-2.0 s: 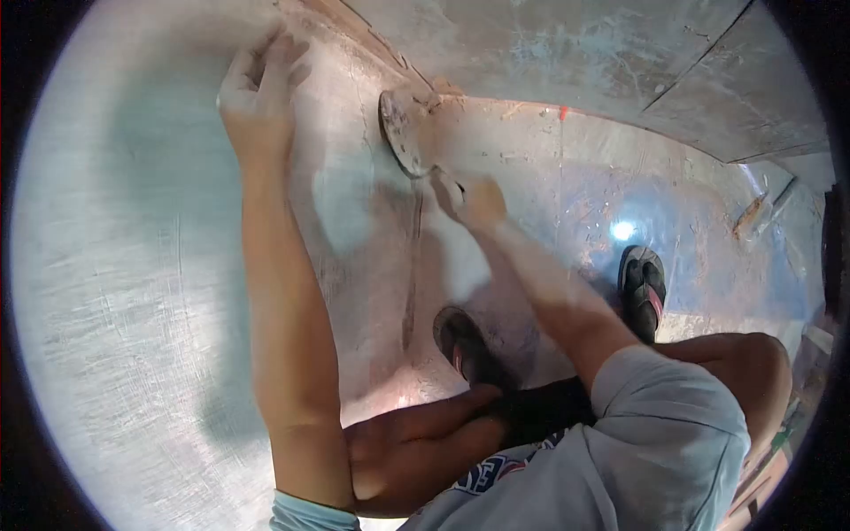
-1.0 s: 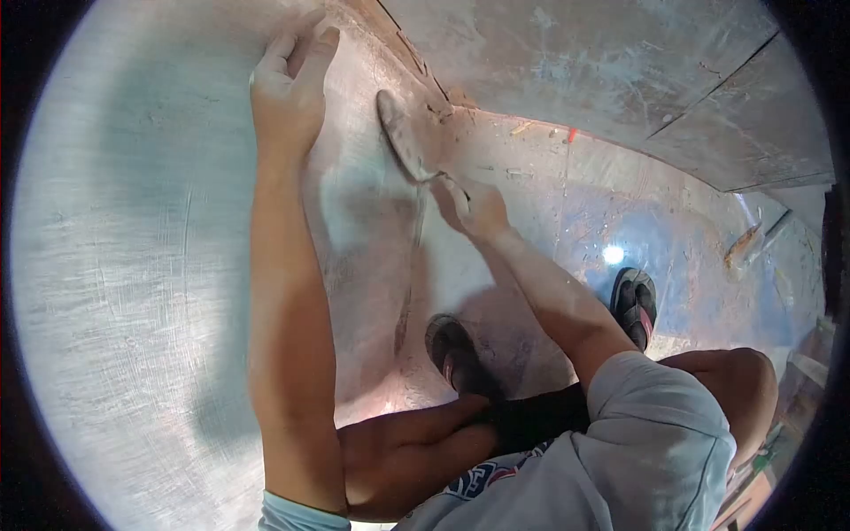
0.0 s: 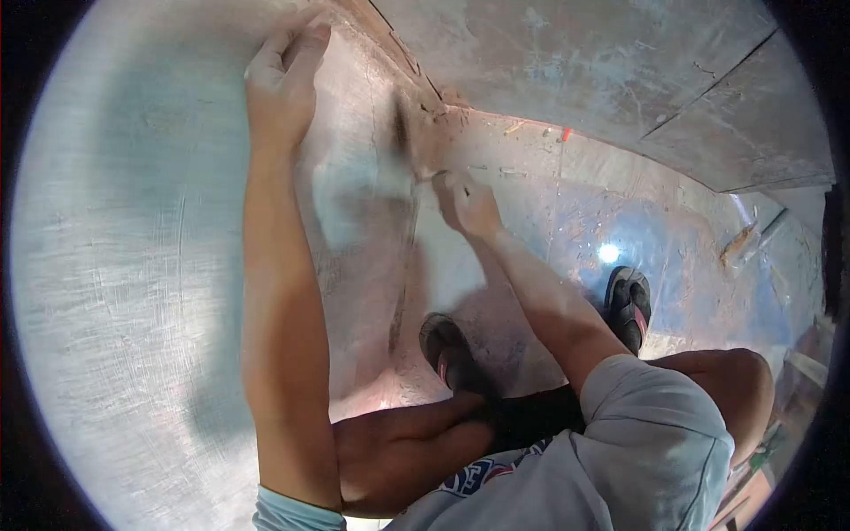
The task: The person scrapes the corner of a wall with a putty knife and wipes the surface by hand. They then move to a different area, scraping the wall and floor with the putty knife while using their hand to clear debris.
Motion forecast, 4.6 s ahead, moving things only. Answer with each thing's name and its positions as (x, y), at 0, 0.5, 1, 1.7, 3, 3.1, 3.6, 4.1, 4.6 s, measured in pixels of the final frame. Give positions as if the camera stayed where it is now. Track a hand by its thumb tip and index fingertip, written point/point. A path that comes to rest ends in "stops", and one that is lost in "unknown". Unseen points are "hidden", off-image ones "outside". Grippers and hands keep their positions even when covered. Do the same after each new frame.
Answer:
rounded metal trowel (putty knife): (424, 162) (429, 164) (430, 162) (429, 162) (423, 150) (419, 153) (426, 157) (438, 173) (439, 173)
left hand: (322, 30)/(315, 12) (320, 27)/(310, 13) (325, 30)/(316, 14) (334, 21)/(324, 6) (340, 31)/(314, 10) (343, 29)/(316, 8) (345, 23)/(332, 6) (349, 27)/(343, 13) (347, 27)/(335, 20)
right hand: (452, 180)/(446, 175) (456, 180)/(448, 171) (460, 177)/(454, 175) (453, 182)/(445, 184) (460, 165)/(449, 163) (464, 164)/(453, 162) (466, 171)/(452, 171) (465, 187)/(462, 203) (468, 186)/(463, 208)

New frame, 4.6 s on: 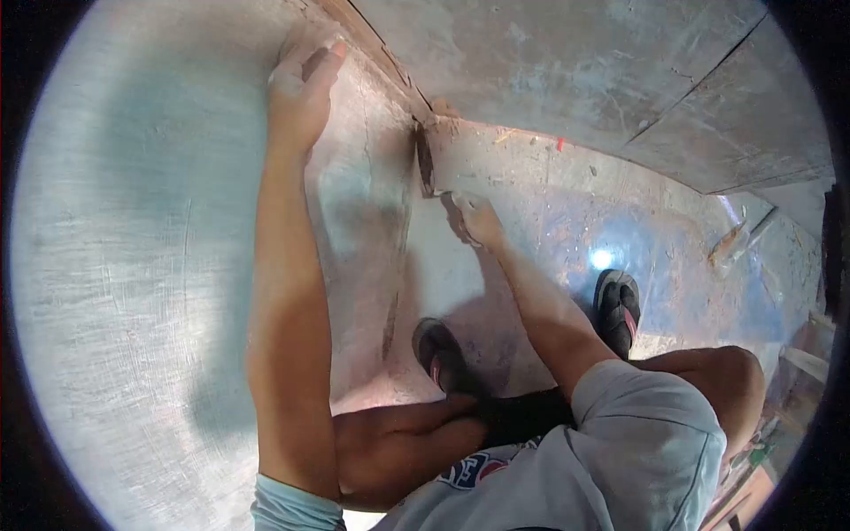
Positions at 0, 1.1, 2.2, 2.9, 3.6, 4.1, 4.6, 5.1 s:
rounded metal trowel (putty knife): (429, 182) (519, 232) hidden hidden hidden hidden hidden hidden
left hand: (340, 45)/(329, 37) outside unknown
right hand: (457, 194)/(452, 215) (559, 306)/(578, 307) unknown

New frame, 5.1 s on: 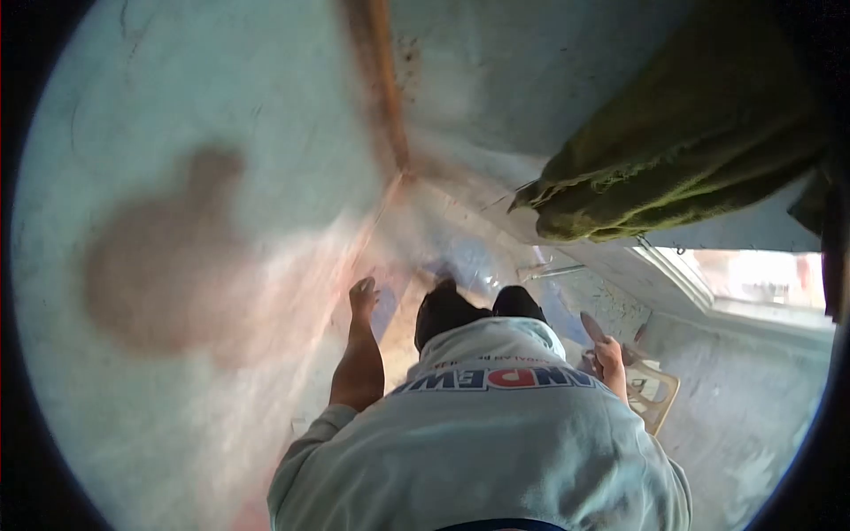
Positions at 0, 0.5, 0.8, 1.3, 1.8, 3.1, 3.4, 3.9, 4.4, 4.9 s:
rounded metal trowel (putty knife): (595, 333) (577, 304) (571, 307) (527, 286) (401, 246) (396, 208) (397, 198) stops
left hand: (372, 279)/(372, 277) (361, 324)/(367, 332) (371, 325)/(366, 324) (358, 299)/(355, 292) (382, 244)/(384, 250) (390, 219)/(391, 223) (390, 211)/(391, 216) (391, 205)/(390, 209) (388, 213)/(389, 219) (393, 209)/(394, 217)
right hand: (596, 345)/(592, 342) (584, 318)/(579, 317) (576, 318)/(575, 322) (529, 291)/(530, 297) (403, 248)/(400, 252) (398, 209)/(400, 200) (395, 201)/(399, 188) stops

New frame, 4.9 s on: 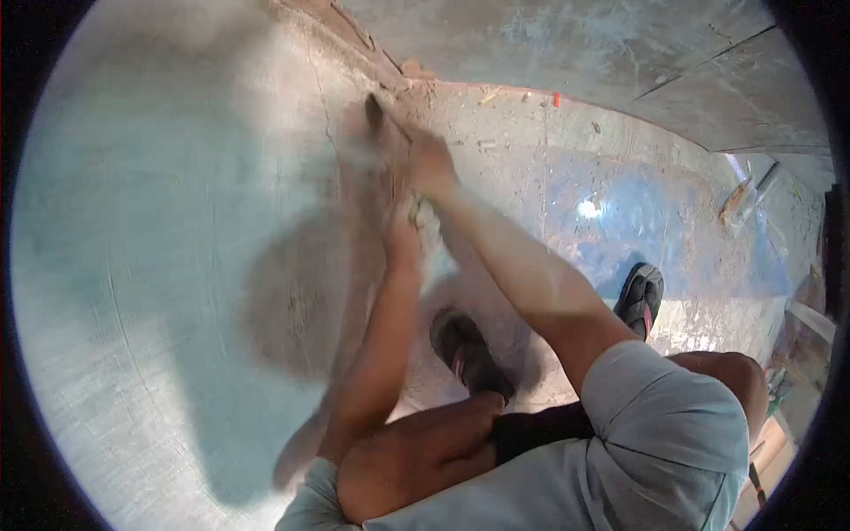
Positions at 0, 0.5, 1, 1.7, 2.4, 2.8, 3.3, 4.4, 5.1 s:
rounded metal trowel (putty knife): (394, 141) (379, 150) (369, 121) (372, 185) (336, 162) (348, 149) (376, 140) (404, 146) (398, 139)
left hand: (403, 190)/(416, 211) (396, 204)/(407, 233) (381, 194)/(392, 217) (367, 257)/(386, 265) (371, 260)/(370, 241) (275, 393)/(290, 365) (72, 363)/(62, 283) (273, 193)/(275, 166) (275, 190)/(277, 169)
right hand: (394, 156)/(390, 105) (378, 158)/(366, 102) (363, 130)/(355, 94) (371, 219)/(386, 165) (344, 202)/(359, 170) (364, 182)/(373, 177) (374, 164)/(390, 163) (389, 173)/(404, 171) (392, 177)/(403, 161)

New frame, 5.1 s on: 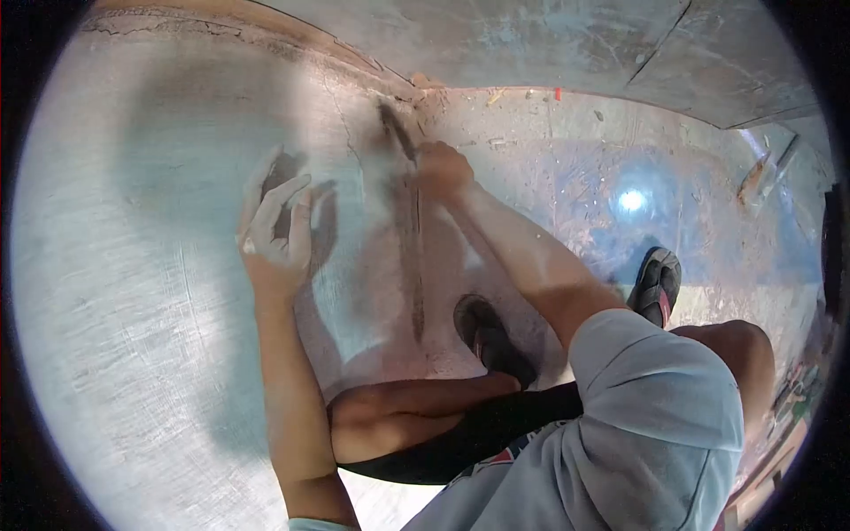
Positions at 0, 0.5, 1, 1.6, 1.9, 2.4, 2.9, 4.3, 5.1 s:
rounded metal trowel (putty knife): (408, 145) (421, 147) (420, 166) (374, 158) (394, 150) (410, 155) (393, 161) (399, 147) (399, 143)
left hand: (297, 191)/(298, 177) (304, 195)/(303, 179) (304, 193)/(304, 177) (310, 193)/(310, 178) (309, 190)/(308, 175) (307, 191)/(305, 177) (308, 190)/(308, 177) (314, 191)/(313, 178) (320, 187)/(318, 176)
right hand: (404, 177)/(415, 163) (434, 175)/(438, 168) (416, 180)/(422, 169) (386, 178)/(381, 128) (388, 170)/(399, 158) (390, 171)/(398, 141) (391, 174)/(405, 129) (388, 181)/(405, 166) (417, 162)/(412, 131)

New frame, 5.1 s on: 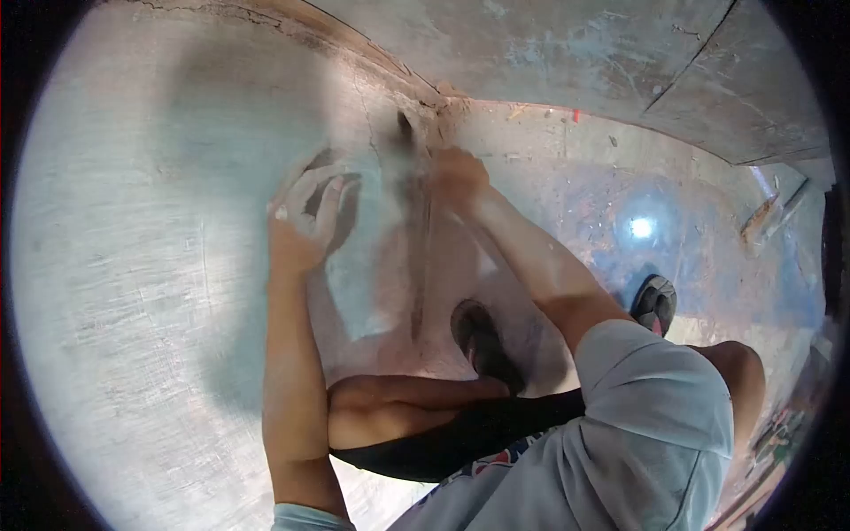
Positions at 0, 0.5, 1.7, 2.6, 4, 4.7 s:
rounded metal trowel (putty knife): (418, 146) (421, 146) (430, 159) (387, 188) (406, 168) (403, 175)
right hand: (434, 167)/(432, 137) (431, 171)/(429, 167) (414, 162)/(413, 136) (382, 198)/(384, 188) (403, 198)/(405, 192) (406, 210)/(414, 211)

